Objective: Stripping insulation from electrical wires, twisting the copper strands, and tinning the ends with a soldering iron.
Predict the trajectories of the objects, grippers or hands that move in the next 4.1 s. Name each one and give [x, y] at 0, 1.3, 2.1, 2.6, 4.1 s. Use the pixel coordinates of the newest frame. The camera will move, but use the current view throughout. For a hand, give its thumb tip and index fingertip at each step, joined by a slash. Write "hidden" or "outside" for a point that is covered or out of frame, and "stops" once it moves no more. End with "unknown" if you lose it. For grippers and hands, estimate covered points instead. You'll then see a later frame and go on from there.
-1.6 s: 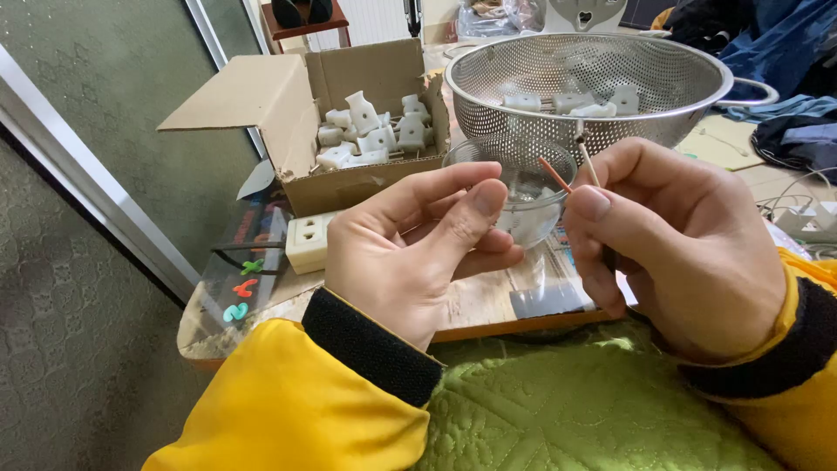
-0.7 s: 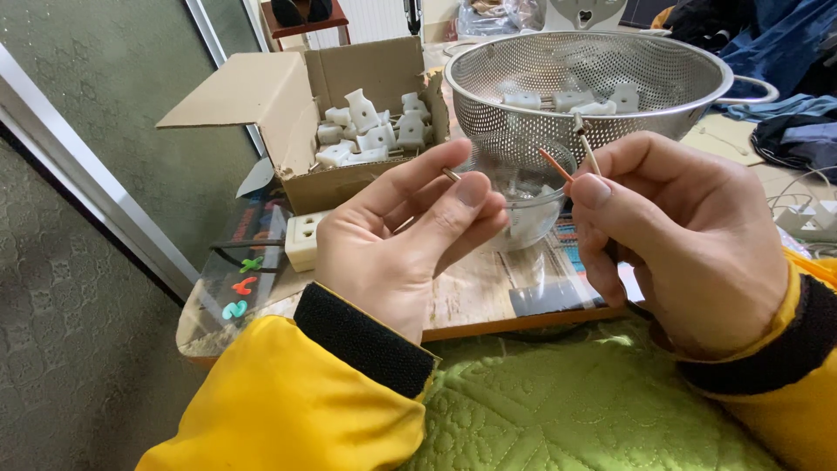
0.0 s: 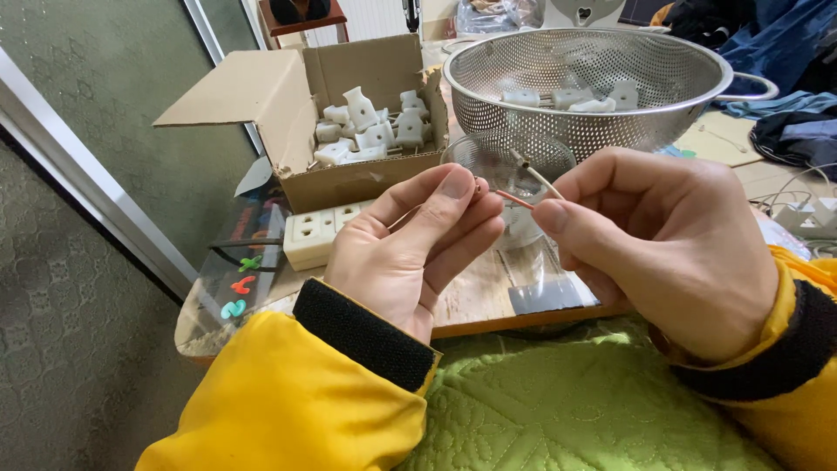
dark two-core electrical cable: [526, 204] [550, 201] [557, 208] [560, 215] [529, 207]
metal plug pin: [518, 158] [506, 188] [506, 190] [504, 190] [506, 163]
metal plug pin: [477, 187] [492, 198] [505, 203] [510, 209] [465, 191]
left hand: [457, 180]/[461, 174] [479, 192]/[476, 172] [489, 197]/[487, 181] [497, 204]/[482, 190] [498, 193]/[487, 146]
right hand: [538, 209]/[545, 225] [528, 209]/[532, 230] [525, 216]/[536, 232] [523, 224]/[534, 238] [524, 225]/[526, 229]

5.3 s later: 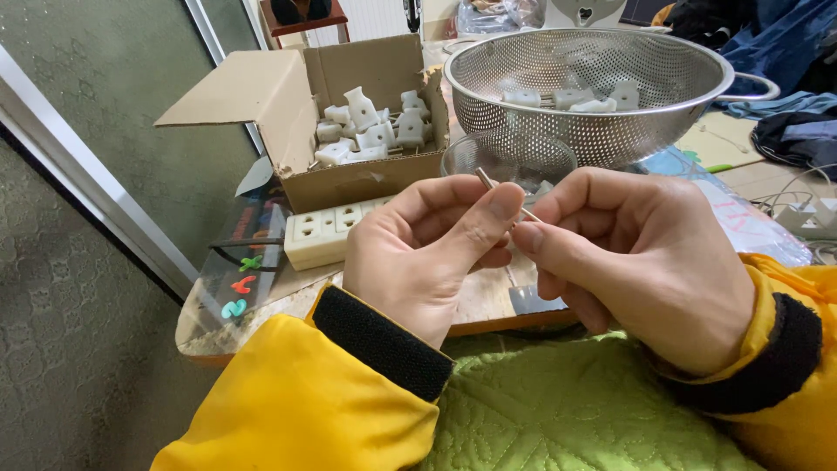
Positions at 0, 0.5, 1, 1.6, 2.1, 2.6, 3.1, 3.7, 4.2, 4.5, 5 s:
dark two-core electrical cable: [532, 217] [529, 214] [552, 247] [585, 292] [584, 293] [583, 294] [562, 290] [558, 296] [558, 304] [561, 308] [564, 310]
metal plug pin: [485, 179] [492, 175] [484, 162] [476, 163] [464, 163] [461, 166] [438, 163] [429, 168] hidden hidden hidden
metal plug pin: hidden [487, 179] [492, 174] [472, 170] [462, 168] hidden hidden hidden [456, 178] [461, 182] [467, 184]
black-handled screwdriver: hidden hidden hidden hidden hidden hidden [595, 203] [660, 177] [603, 143] [614, 169] [608, 164]
left hand: [509, 198]/[488, 192] [511, 203]/[511, 198] [514, 199]/[530, 192] [493, 190]/[504, 184] [481, 185]/[499, 186] [476, 191]/[493, 187] [450, 188]/[466, 185] [440, 192]/[456, 187] [469, 200]/[484, 203] [474, 201]/[488, 207] [482, 207]/[493, 209]
right hand: [516, 232]/[536, 243] [519, 226]/[527, 236] [521, 223]/[529, 244] [525, 221]/[518, 234] [528, 224]/[543, 225] [528, 222]/[527, 229] [623, 207]/[624, 193] [736, 132]/[709, 160] [641, 131]/[649, 124] [665, 122]/[665, 144] [651, 122]/[656, 141]

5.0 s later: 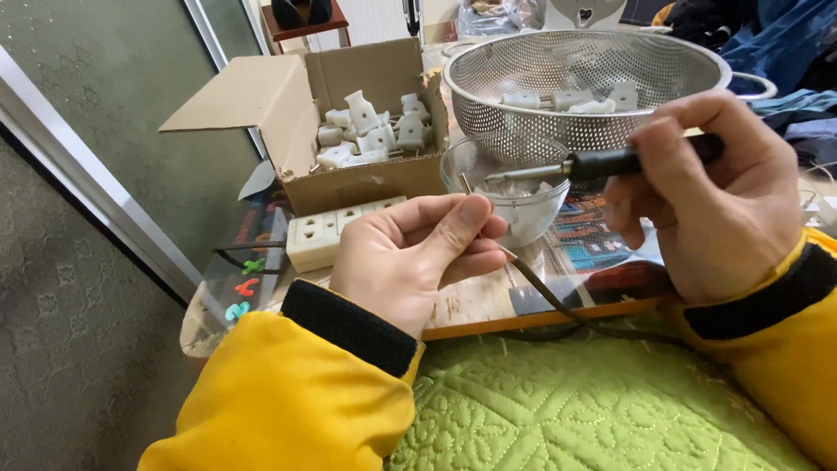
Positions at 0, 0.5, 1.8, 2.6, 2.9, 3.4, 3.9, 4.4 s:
black-handled screwdriver: [604, 164] [606, 174] [606, 173] [592, 177] [590, 182] stops
left hand: [480, 207]/[491, 209] [479, 206]/[490, 213] [474, 204]/[480, 210] [466, 198]/[472, 204] [464, 199]/[469, 204] stops
right hand: [645, 122]/[651, 141] [637, 144]/[648, 147] [646, 160]/[669, 127] [648, 154]/[640, 146] [620, 149]/[625, 181] [618, 169]/[619, 165] [653, 128]/[618, 217] [634, 169]/[634, 156]

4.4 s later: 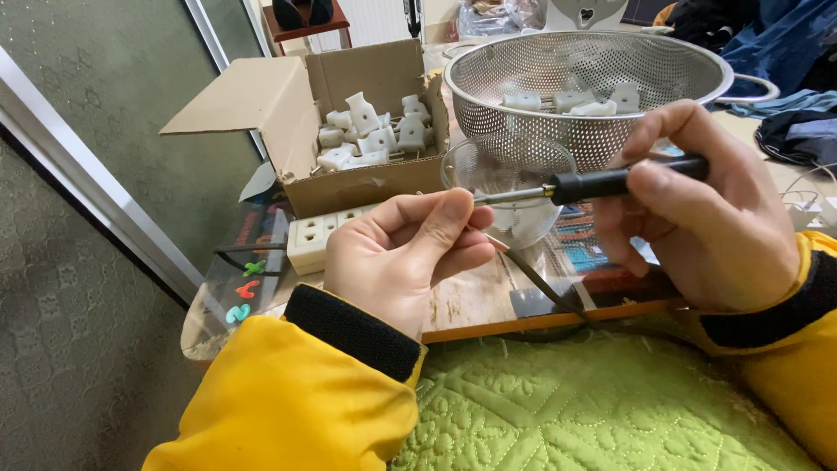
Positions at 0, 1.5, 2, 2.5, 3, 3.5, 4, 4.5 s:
metal plug pin: hidden [440, 177] [440, 176] [440, 175] [443, 170] [456, 180] [457, 176] [441, 169]
black-handled screwdriver: [591, 184] [577, 181] [580, 181] [577, 176] [578, 176] [584, 182] [583, 197] [571, 180]
left hand: [462, 202]/[468, 203] [450, 196]/[457, 198] [449, 199]/[460, 197] [445, 199]/[457, 197] [448, 193]/[460, 188] [455, 202]/[465, 184] [457, 203]/[459, 190] [439, 198]/[443, 183]
right hand: [638, 171]/[638, 157] [634, 155]/[621, 148] [641, 177]/[631, 141] [644, 162]/[612, 156] [629, 150]/[614, 150] [639, 143]/[622, 159] [617, 158]/[590, 186] [628, 154]/[610, 166]

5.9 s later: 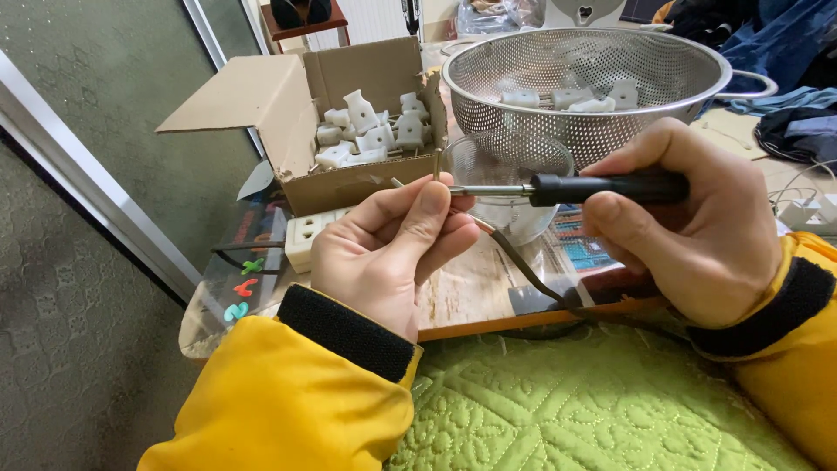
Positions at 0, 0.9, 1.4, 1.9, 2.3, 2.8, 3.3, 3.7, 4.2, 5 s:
dark two-core electrical cable: [551, 294] [552, 298] [553, 296] [557, 294] [559, 296] [559, 291] [570, 290] [578, 276] [579, 295] [582, 295]
metal plug pin: [437, 167] [450, 171] [452, 173] [447, 164] [444, 165] [432, 169] [410, 177] [425, 157] [446, 170] [465, 176]
black-handled screwdriver: [570, 190] [575, 196] [578, 195] [579, 188] [580, 185] [606, 146] [637, 149] [565, 148] [551, 166] [556, 171]
left hand: [438, 196]/[443, 186] [450, 201]/[454, 193] [453, 204]/[455, 191] [449, 195]/[458, 177] [451, 193]/[461, 185] [442, 192]/[453, 181] [419, 202]/[425, 184] [439, 189]/[458, 161] [460, 197]/[474, 173] [483, 204]/[485, 196]
right hand: [591, 199]/[596, 180] [597, 177]/[616, 230] [602, 172]/[619, 231] [612, 162]/[603, 205] [617, 159]/[602, 197] [640, 125]/[637, 172] [651, 188]/[619, 170] [556, 204]/[542, 159] [531, 227]/[531, 166] [538, 230]/[537, 163]

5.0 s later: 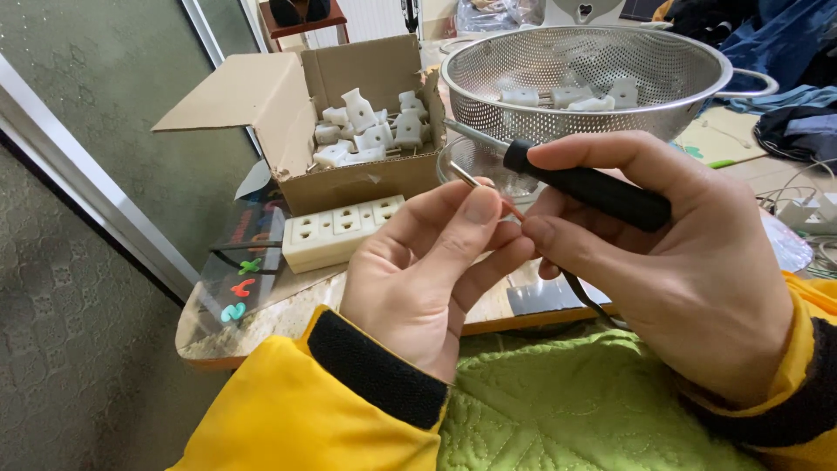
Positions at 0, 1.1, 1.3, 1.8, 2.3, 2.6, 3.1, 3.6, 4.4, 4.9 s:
dark two-core electrical cable: [582, 296] [505, 318] [493, 315] [479, 311] [489, 352] [489, 352] [471, 317] [467, 316] [467, 317] [496, 302]
metal plug pin: [464, 175] [381, 156] [341, 160] [292, 164] [411, 223] [404, 218] [306, 186] [312, 185] [320, 181] [357, 130]
black-handled screwdriver: [556, 170] [691, 183] [630, 193] [622, 201] [609, 214] stops
left hand: [482, 204]/[484, 196] [386, 201]/[391, 191] [357, 198]/[360, 187] [322, 202]/[322, 191] [407, 263]/[408, 251] [405, 257]/[404, 252] [345, 226]/[347, 216] [346, 223]/[347, 217] [357, 226]/[351, 207] [381, 169]/[386, 166]
right hand: [537, 229]/[536, 162] [735, 171]/[710, 163] [635, 213]/[622, 176] [550, 168]/[549, 163] [547, 230]/[538, 210] [535, 234]/[526, 207] [413, 235]/[466, 239] [451, 225]/[469, 232] [440, 236]/[464, 236] [611, 96]/[626, 95]

